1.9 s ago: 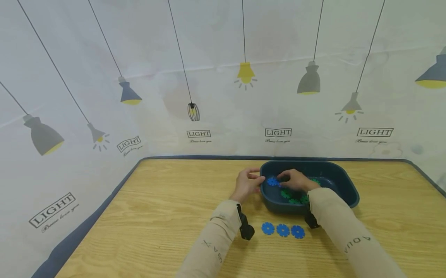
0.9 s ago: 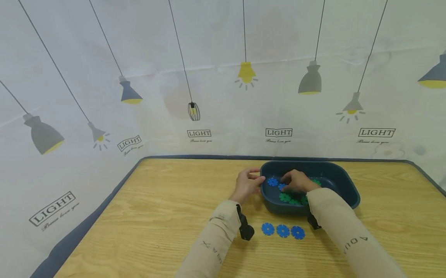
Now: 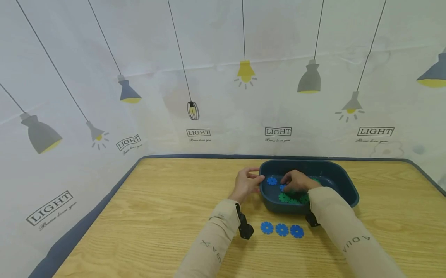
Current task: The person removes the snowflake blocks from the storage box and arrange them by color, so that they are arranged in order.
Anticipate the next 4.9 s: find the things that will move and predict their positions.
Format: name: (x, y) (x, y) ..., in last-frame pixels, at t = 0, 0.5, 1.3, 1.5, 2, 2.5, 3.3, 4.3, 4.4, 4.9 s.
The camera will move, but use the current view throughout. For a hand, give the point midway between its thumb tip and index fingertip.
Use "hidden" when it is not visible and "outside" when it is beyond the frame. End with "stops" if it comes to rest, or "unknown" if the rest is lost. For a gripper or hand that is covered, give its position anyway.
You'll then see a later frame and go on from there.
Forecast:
blue snowflake block: (283, 188) (283, 188) (284, 186) (285, 185) (288, 182) (293, 185) (312, 194) (315, 232) stops
right hand: (281, 186) (280, 186) (281, 183) (281, 181) (284, 177) (289, 179) (309, 188) (312, 221) (312, 223) (309, 225)

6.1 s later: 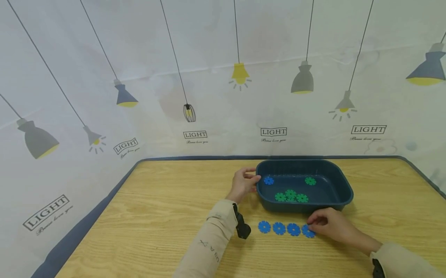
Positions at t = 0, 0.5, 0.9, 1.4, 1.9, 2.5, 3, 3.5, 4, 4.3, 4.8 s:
right hand: (303, 222) (304, 220) (303, 210) (290, 187) (275, 174) (271, 167) (271, 169) (267, 175) (266, 177) (267, 179) (266, 183)

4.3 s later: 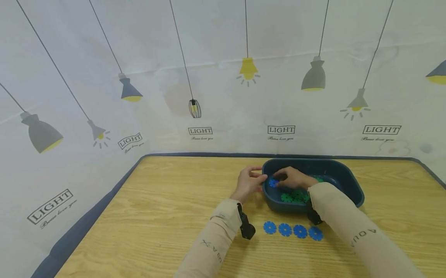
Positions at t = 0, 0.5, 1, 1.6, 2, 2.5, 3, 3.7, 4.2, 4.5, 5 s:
blue snowflake block: (273, 183) (273, 186) (272, 187) (273, 187) (275, 187) (282, 186) (296, 187) (316, 202) (328, 224) (331, 231) (333, 234)
right hand: (273, 179) (272, 182) (272, 185) (273, 184) (275, 182) (280, 180) (294, 180) (314, 195) (324, 214) (325, 220) (327, 224)

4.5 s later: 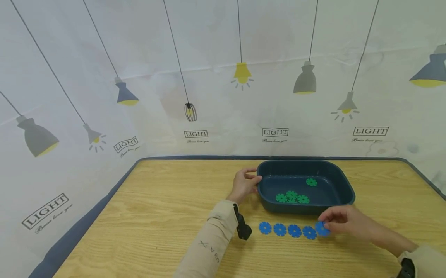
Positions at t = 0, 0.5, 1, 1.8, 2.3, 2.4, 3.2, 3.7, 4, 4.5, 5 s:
right hand: (318, 218) (320, 222) (318, 223) (317, 224) (322, 219) (323, 217) (312, 187) (298, 180) (297, 184) (297, 192) (297, 196)

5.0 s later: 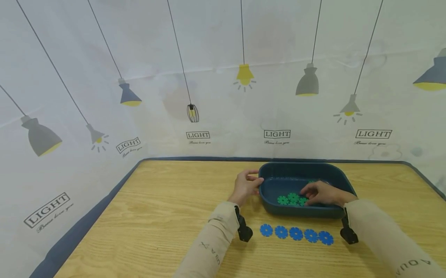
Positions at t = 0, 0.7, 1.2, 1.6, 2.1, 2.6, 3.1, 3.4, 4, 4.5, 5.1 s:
green snowflake block: (304, 202) (305, 201) (307, 199) (306, 193) (303, 205) (285, 237) (271, 241) (269, 245) stops
right hand: (299, 198) (301, 199) (305, 193) (304, 187) (300, 199) (282, 226) (268, 232) (265, 235) (265, 235) (277, 221) (301, 182)

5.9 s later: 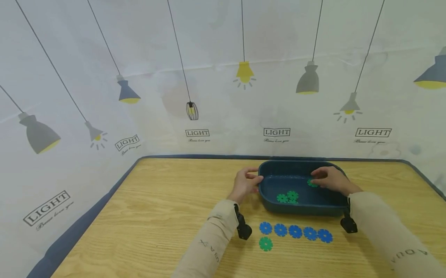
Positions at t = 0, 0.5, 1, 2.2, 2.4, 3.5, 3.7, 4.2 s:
green snowflake block: (313, 182) (312, 183) (309, 185) (307, 189) (305, 190) (297, 190) (297, 196) (287, 226)
right hand: (307, 176) (306, 177) (304, 183) (304, 187) (303, 186) (296, 185) (295, 190) (286, 217)

